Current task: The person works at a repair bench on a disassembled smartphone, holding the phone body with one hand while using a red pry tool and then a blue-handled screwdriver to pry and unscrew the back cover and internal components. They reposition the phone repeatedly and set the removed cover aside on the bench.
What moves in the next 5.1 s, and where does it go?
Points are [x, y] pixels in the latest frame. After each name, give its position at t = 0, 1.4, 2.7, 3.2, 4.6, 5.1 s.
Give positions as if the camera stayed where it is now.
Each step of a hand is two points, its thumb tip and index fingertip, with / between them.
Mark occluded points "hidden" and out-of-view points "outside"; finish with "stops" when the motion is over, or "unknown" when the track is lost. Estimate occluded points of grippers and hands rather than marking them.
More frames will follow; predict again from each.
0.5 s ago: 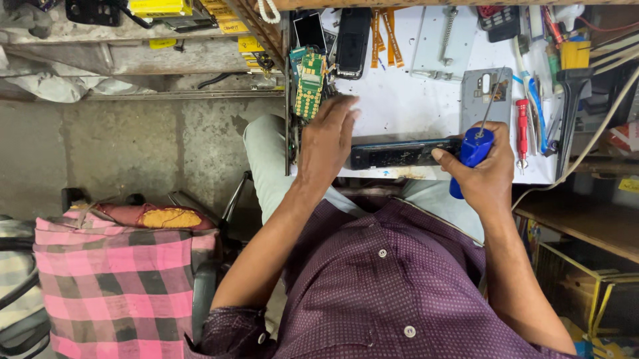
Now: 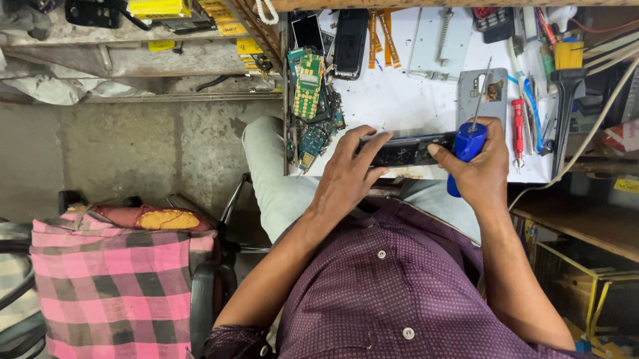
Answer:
black smartphone body: [407, 151] [392, 145] [389, 148] stops
blue-handled screwdriver: [469, 140] [441, 190] [435, 193] [444, 199] [437, 199] [444, 199]
left hand: [388, 173]/[388, 132] [376, 164]/[373, 128] [374, 169]/[371, 134] [375, 169]/[372, 139] stops
right hand: [433, 147]/[467, 129] [430, 194]/[449, 177] [423, 197]/[438, 183] [431, 204]/[450, 185] stops

